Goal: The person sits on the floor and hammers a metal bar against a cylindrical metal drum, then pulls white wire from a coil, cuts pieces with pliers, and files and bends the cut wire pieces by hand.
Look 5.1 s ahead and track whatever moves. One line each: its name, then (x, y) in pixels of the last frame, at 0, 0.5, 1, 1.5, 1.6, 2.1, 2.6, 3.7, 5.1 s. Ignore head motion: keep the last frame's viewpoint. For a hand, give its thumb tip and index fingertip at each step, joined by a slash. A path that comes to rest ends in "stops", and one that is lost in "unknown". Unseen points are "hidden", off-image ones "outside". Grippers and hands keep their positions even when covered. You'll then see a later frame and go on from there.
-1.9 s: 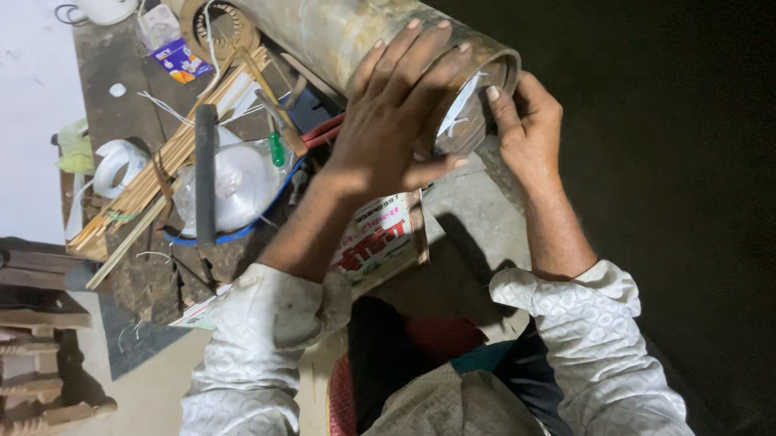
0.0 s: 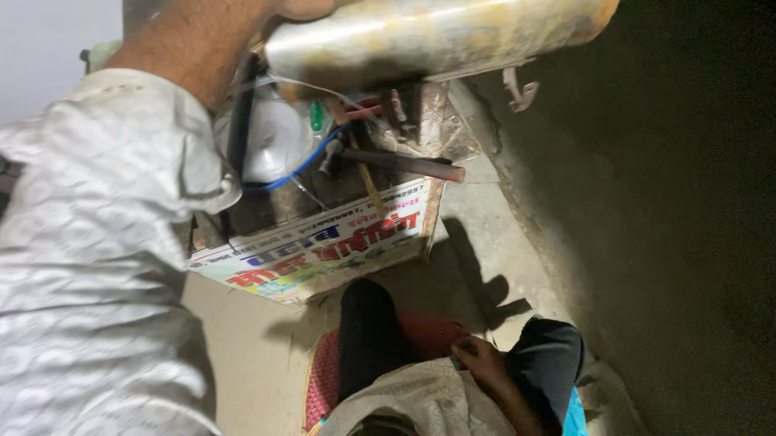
metal cylinder with white wire windings: hidden (424, 78) (429, 56) (437, 19) (437, 19) (439, 27) (429, 21) (441, 74) (441, 74)
white wire lead: hidden hidden (456, 236) (456, 236) (456, 236) (456, 236) (456, 236) (456, 236) (469, 292)
right hand: (444, 339)/(445, 337) (439, 344)/(443, 340) (451, 331)/(453, 328) (602, 135)/(627, 114) (526, 103)/(576, 52) (490, 79)/(481, 27) (490, 33)/(497, 50) (537, 159)/(565, 117) (461, 192)/(464, 171)

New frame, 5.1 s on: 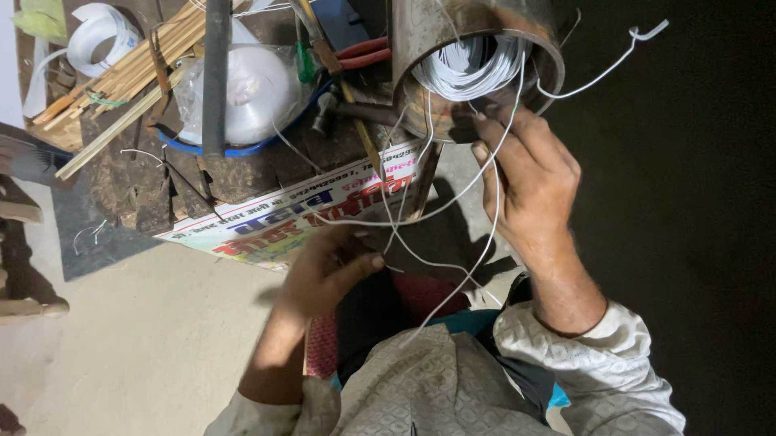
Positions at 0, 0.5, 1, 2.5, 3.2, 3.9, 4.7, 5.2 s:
metal cylinder with white wire windings: (473, 24) (473, 24) (473, 24) (473, 24) (463, 26) (466, 64) (465, 44) (465, 44)
white wire lead: (491, 236) (473, 238) (491, 235) (491, 235) (491, 235) (485, 242) (477, 236) (495, 243)
white wire lead: (395, 230) (392, 232) (389, 215) (369, 213) (369, 233) (369, 233) (390, 238) (398, 237)
left hand: (376, 259)/(372, 234) (391, 205)/(379, 163) (387, 210)/(384, 182) (367, 167)/(363, 129) (421, 84)/(398, 10) (420, 92)/(401, 43) (372, 149)/(383, 146) (395, 173)/(403, 168)
right hand: (476, 144)/(482, 123) (485, 277)/(484, 263) (522, 285)/(553, 262) (510, 186)/(520, 176) (473, 111)/(542, 62) (477, 143)/(471, 151) (481, 244)/(470, 270) (507, 333)/(500, 359)

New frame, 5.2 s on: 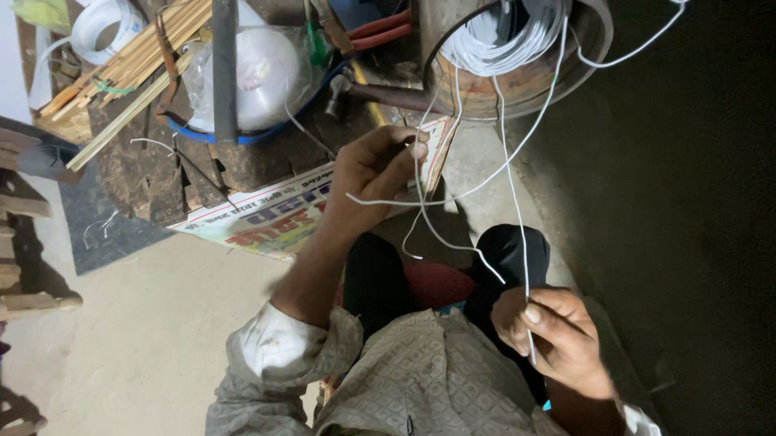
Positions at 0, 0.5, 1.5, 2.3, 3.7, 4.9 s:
left hand: (417, 151)/(424, 146) (407, 151)/(419, 148) (420, 174)/(423, 174) (413, 144)/(408, 120) (403, 23)/outside (336, 133)/(326, 131)
right hand: (533, 312)/(526, 339) (518, 365)/(514, 365) (463, 302)/(459, 297) (448, 298)/(446, 289) (551, 200)/(551, 194) (566, 135)/(570, 135)

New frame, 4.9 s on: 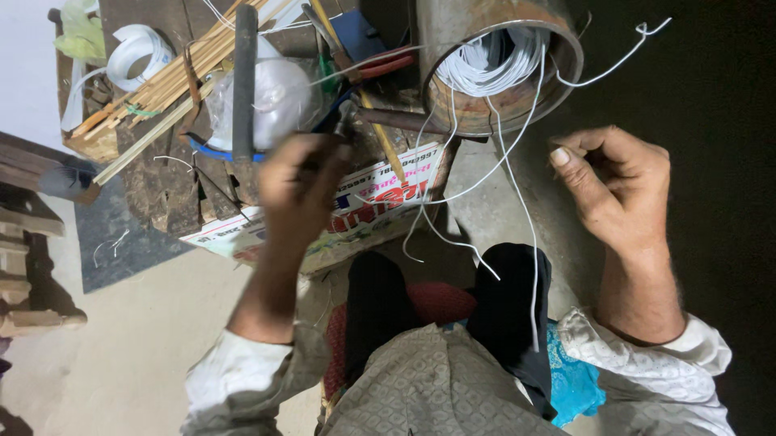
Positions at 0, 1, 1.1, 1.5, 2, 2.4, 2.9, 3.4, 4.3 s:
white wire lead: (427, 218) (492, 171) (481, 173) (466, 200) (490, 220) (442, 185) (452, 205) (421, 233) (436, 173)
left hand: (342, 150)/(333, 149) (480, 93)/(500, 69) (479, 100)/(499, 77) (466, 153)/(480, 134) (492, 320)/(512, 297) (348, 172)/(393, 162) (449, 132)/(443, 142) (436, 127)/(446, 141) (426, 214)/(438, 217)
right hand: (556, 152)/(560, 153) (523, 128)/(529, 125) (521, 123)/(526, 114) (481, 111)/(477, 78) (462, 118)/(458, 88) (475, 126)/(460, 101) (468, 232)/(457, 207) (516, 152)/(517, 135) (446, 117)/(439, 103)

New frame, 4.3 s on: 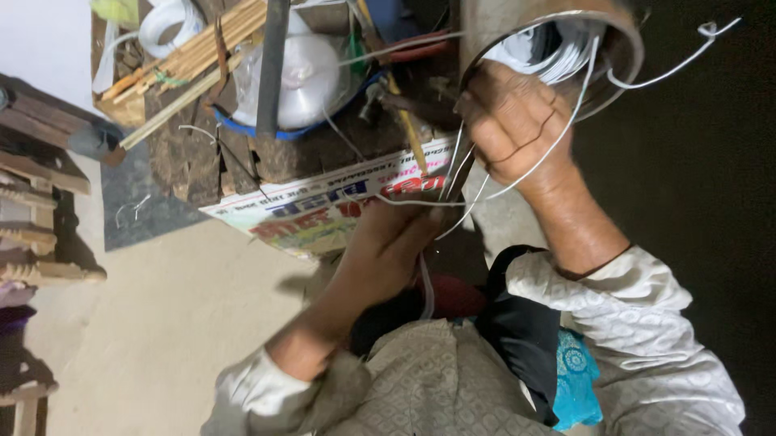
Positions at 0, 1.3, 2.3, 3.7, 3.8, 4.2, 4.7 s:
white wire lead: (467, 212) (467, 212) (467, 212) (528, 211) (545, 233) (505, 206) (500, 214)
white wire lead: (451, 170) (447, 245) stops
left hand: (438, 209)/(450, 213) (478, 142)/(490, 143) (369, 344)/(379, 346) (518, 220)/(535, 236) (532, 254)/(544, 273) (490, 174)/(511, 201) (482, 287)/(495, 289)
right hand: (468, 112)/(462, 98) (509, 125)/(501, 112) (507, 125)/(492, 114) (506, 141)/(528, 108) (510, 131)/(524, 112) (509, 242)/(511, 235) (653, 174)/(688, 146)

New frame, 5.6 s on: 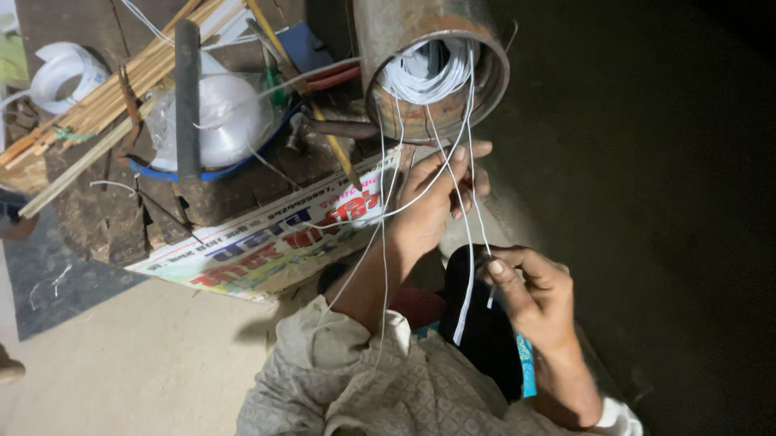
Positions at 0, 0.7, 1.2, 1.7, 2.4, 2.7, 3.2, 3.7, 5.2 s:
white wire lead: (466, 220) (482, 217) stops
white wire lead with kinked end: (477, 208) (456, 214) (451, 202) (440, 195) (457, 212) (457, 212) (457, 212) (457, 212) hidden
long curved white wire lead: (430, 184) (430, 184) (430, 184) (430, 184) (448, 164) (483, 173) (531, 141) (536, 188) (523, 151)
left hand: (464, 157)/(489, 155) (463, 156)/(483, 161) (455, 115)/(464, 139) (434, 226)/(455, 233) (315, 199)/(319, 192) (421, 130)/(434, 108) (469, 40)/(478, 65) (471, 54)/(483, 66) (410, 81)/(438, 68)
right hand: (490, 265)/(484, 264) (498, 143)/(475, 111) (491, 116)/(475, 99) (488, 113)/(467, 103) (482, 95)/(484, 78) (481, 96)/(481, 88) (503, 122)/(509, 125) (689, 256)/(696, 258) (447, 207)/(444, 192)

